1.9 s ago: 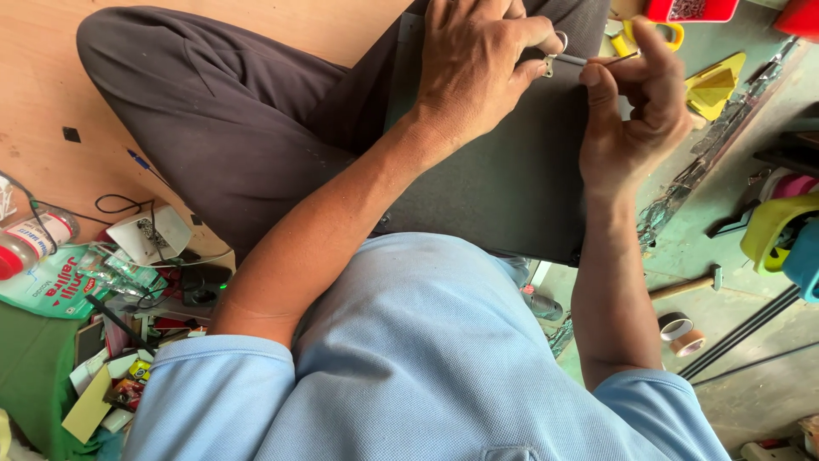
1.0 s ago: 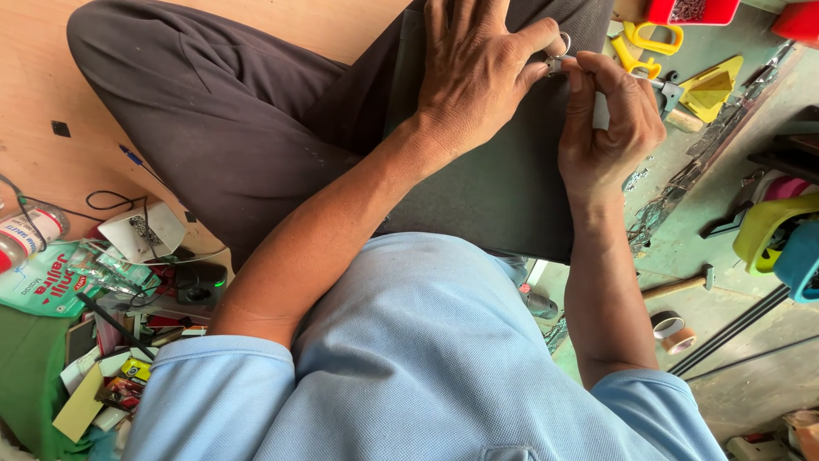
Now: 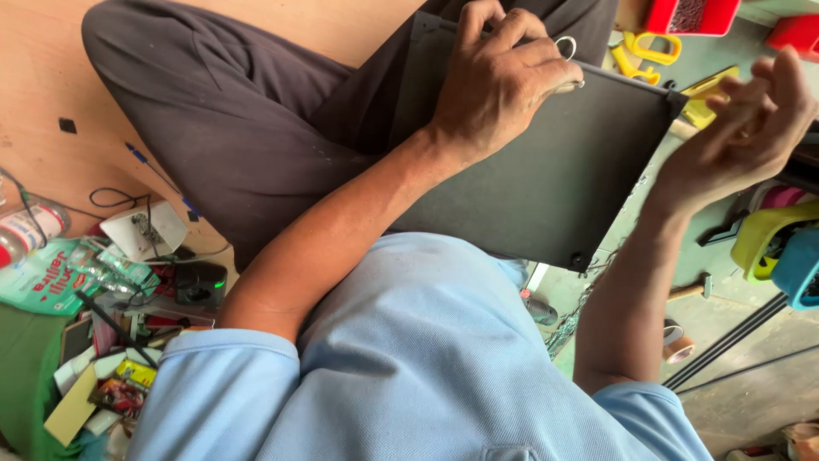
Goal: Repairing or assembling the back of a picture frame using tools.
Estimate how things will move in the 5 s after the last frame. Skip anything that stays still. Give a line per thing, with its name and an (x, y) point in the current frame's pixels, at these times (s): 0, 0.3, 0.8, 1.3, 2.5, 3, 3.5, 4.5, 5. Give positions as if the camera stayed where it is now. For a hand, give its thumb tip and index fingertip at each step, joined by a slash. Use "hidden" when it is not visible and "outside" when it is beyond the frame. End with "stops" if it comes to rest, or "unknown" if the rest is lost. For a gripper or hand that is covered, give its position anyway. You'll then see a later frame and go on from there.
metal ring hanger: (564, 51) (560, 50) (562, 49) (568, 43) (567, 52) (575, 58) (577, 59) (579, 64) (577, 68)
left hand: (574, 83)/(571, 79) (569, 80)/(565, 79) (569, 78)/(569, 74) (559, 71)/(568, 74) (558, 69)/(574, 44) (560, 76)/(568, 55) (565, 73)/(573, 52) (562, 81)/(576, 60) (560, 84)/(574, 63)
right hand: (727, 97)/(752, 62) (623, 125)/(626, 105) (680, 144)/(684, 115) (690, 190)/(682, 167) (632, 132)/(625, 123) (663, 99)/(681, 75) (690, 135)/(662, 107) (644, 156)/(645, 161) (749, 130)/(751, 131)

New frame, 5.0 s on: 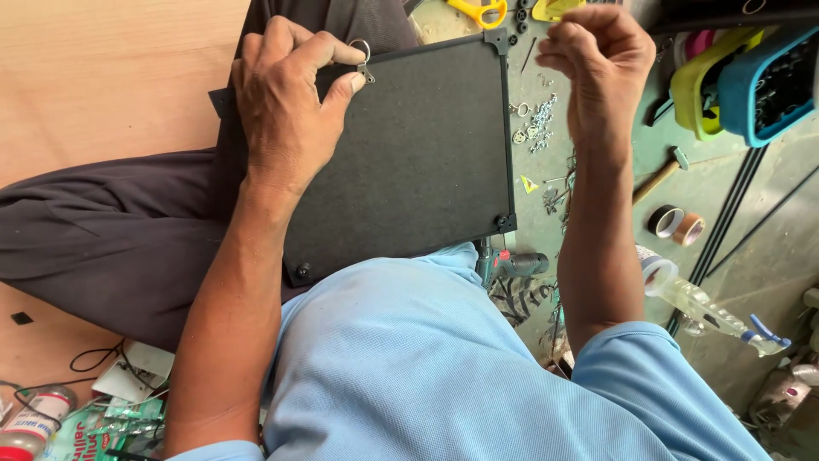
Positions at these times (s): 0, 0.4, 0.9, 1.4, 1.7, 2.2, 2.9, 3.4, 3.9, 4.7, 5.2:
black picture frame: (384, 154) (378, 170) (384, 165) (385, 164) (385, 164) (385, 162) (391, 160) (383, 162) (384, 156) (380, 155) (393, 165)
wooden-handled hammer: hidden hidden hidden hidden hidden hidden hidden (478, 74) (592, 42) hidden hidden
metal ring hanger: (362, 60) (360, 64) (362, 59) (360, 57) (359, 57) (362, 70) (363, 69) (356, 70) (352, 64) (361, 54) (380, 62)
small screw: hidden hidden (373, 67) (367, 70) (366, 70) (371, 84) (371, 84) (371, 84) hidden hidden hidden
left hand: (360, 81)/(353, 59) (363, 81)/(348, 60) (368, 75)/(350, 59) (364, 74)/(349, 56) (362, 74)/(348, 57) (361, 80)/(348, 62) (361, 81)/(350, 62) (356, 81)/(344, 65) (352, 76)/(341, 64) (363, 71)/(358, 49) (378, 82)/(371, 60)
right hand: (565, 24)/(566, 24) (399, 75)/(409, 77) (378, 88)/(373, 78) (370, 83)/(369, 78) (367, 85)/(371, 81) (541, 74)/(528, 74) (489, 106)/(494, 94) (540, 116)/(541, 85) (560, 109)/(562, 75) (488, 248)/(486, 220) (496, 266)/(501, 232)

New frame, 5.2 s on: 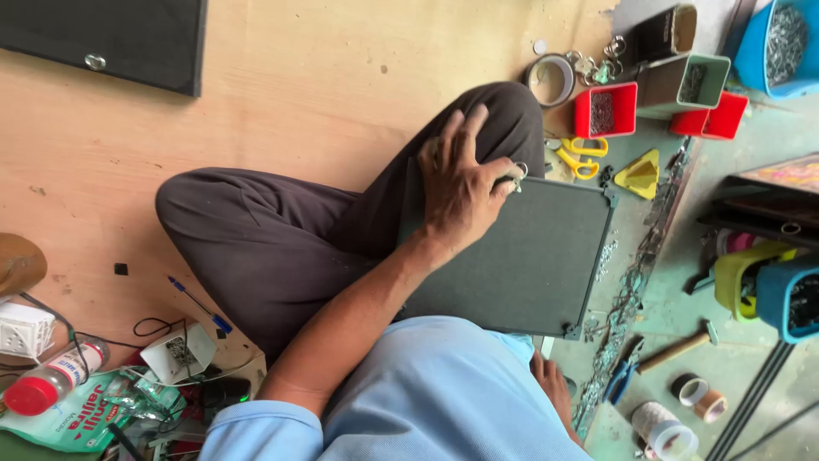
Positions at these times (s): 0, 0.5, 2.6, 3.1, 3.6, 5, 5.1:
cordless drill: hidden (723, 281) hidden (641, 215) (553, 370) (535, 352) (535, 352)
metal ring hanger: (520, 177) (515, 178) (502, 169) (512, 171) (520, 180) (506, 175) (503, 174)
thin metal nail: hidden hidden hidden hidden hidden (555, 178) (522, 176)
left hand: (512, 189)/(515, 174) (509, 184)/(509, 169) (501, 172)/(493, 166) (507, 181)/(502, 168) (511, 195)/(512, 174) (503, 193)/(500, 163) (502, 195)/(498, 160)
right hand: (529, 381)/(541, 349) (684, 296)/(686, 278) unknown

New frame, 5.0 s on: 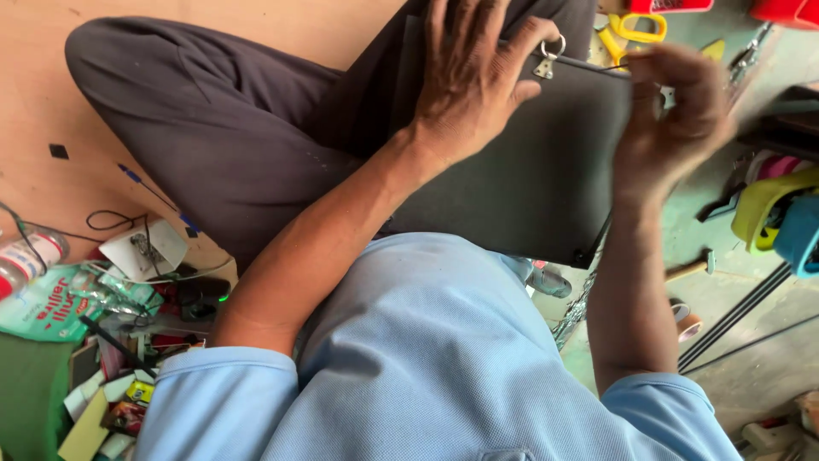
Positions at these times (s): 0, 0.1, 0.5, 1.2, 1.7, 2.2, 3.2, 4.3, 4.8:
metal ring hanger: (549, 56) (548, 53) (547, 52) (557, 38) (554, 34) (549, 31) (534, 61) (555, 58) (554, 46)
thin metal nail: (617, 67) (574, 59) (551, 67) hidden hidden hidden hidden hidden hidden
left hand: (538, 83)/(548, 35) (538, 86)/(547, 30) (532, 88)/(543, 35) (538, 65)/(551, 55) (538, 59)/(550, 53) (537, 55)/(545, 51) (529, 72)/(537, 71) (541, 67)/(544, 71) (537, 90)/(550, 90)
right hand: (642, 54)/(661, 48) (599, 58)/(613, 58) (560, 64)/(571, 64) (561, 67)/(564, 55) (607, 151)/(599, 151) (583, 171)/(584, 161) (646, 200)/(660, 168) (654, 160)/(658, 148) (552, 106)/(574, 88)

